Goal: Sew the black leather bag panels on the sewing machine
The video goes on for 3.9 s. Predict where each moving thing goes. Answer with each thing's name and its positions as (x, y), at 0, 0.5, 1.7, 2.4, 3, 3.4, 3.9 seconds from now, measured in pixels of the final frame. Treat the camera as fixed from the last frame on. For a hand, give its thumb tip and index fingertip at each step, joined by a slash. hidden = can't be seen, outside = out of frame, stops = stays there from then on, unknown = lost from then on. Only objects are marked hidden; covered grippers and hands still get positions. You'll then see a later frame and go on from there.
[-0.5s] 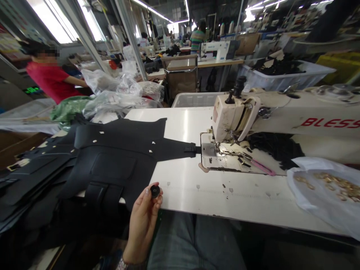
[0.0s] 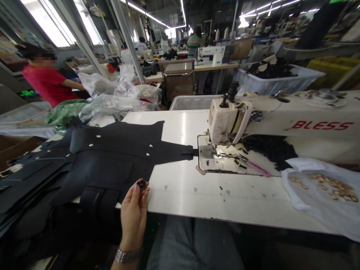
metal bobbin case: (142, 184) (198, 210) (193, 204) (185, 204) (109, 220) (90, 231) (113, 231)
pink thread snips: (256, 168) (256, 168) (256, 168) (256, 168) (256, 168) (251, 167) (187, 226)
thread bobbin: hidden (235, 232) (190, 206) (183, 206) hidden hidden hidden
left hand: (143, 185)/(143, 182) (197, 213)/(194, 198) (195, 204)/(194, 197) (185, 201)/(186, 199) (105, 219)/(113, 210) (83, 234)/(93, 223) (106, 230)/(116, 220)

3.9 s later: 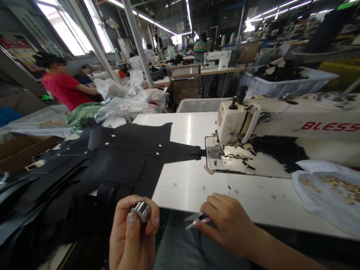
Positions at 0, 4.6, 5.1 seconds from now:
pink thread snips: (198, 219) hidden (260, 174)

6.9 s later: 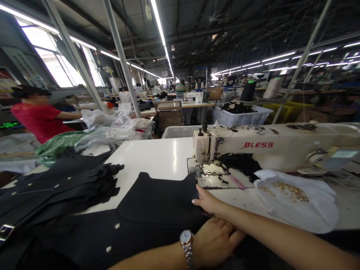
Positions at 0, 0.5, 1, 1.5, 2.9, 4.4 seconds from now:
black leather bag panel: (149, 225) (166, 232) (174, 218) (179, 216) (179, 211) (179, 211)
left hand: (244, 253)/(243, 233) (192, 200)/(197, 185) (193, 188)/(198, 177) (199, 188)/(204, 177) (206, 185)/(210, 182) (201, 176)/(201, 183)
right hand: (193, 199)/(188, 188) (200, 208)/(199, 195) (203, 205)/(200, 194) (208, 202)/(205, 194) (208, 181)/(202, 180) (204, 184)/(204, 184)

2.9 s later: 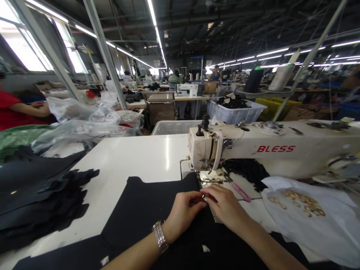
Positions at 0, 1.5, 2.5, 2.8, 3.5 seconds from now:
left hand: (206, 202)/(210, 197) (200, 192)/(199, 200) (197, 196)/(200, 198) (197, 195)/(199, 198) (197, 195)/(194, 193)
right hand: (207, 195)/(199, 193) (203, 202)/(203, 202) (200, 197)/(199, 196) (200, 195)/(199, 198) (202, 190)/(199, 195)

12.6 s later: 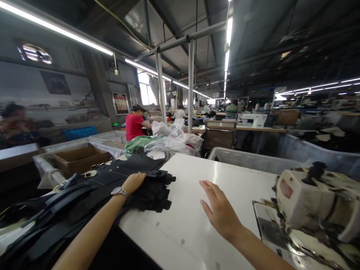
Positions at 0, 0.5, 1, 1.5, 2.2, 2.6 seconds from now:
black leather bag panel: (104, 182) (183, 220) (225, 264) (234, 269) outside outside
small black strap loop: hidden hidden hidden hidden (341, 249) (328, 257)
left hand: (142, 176)/(145, 178) outside outside unknown
right hand: (206, 198)/(201, 182) (250, 256)/(238, 240) outside outside (333, 244)/(344, 253) (332, 260)/(334, 268)

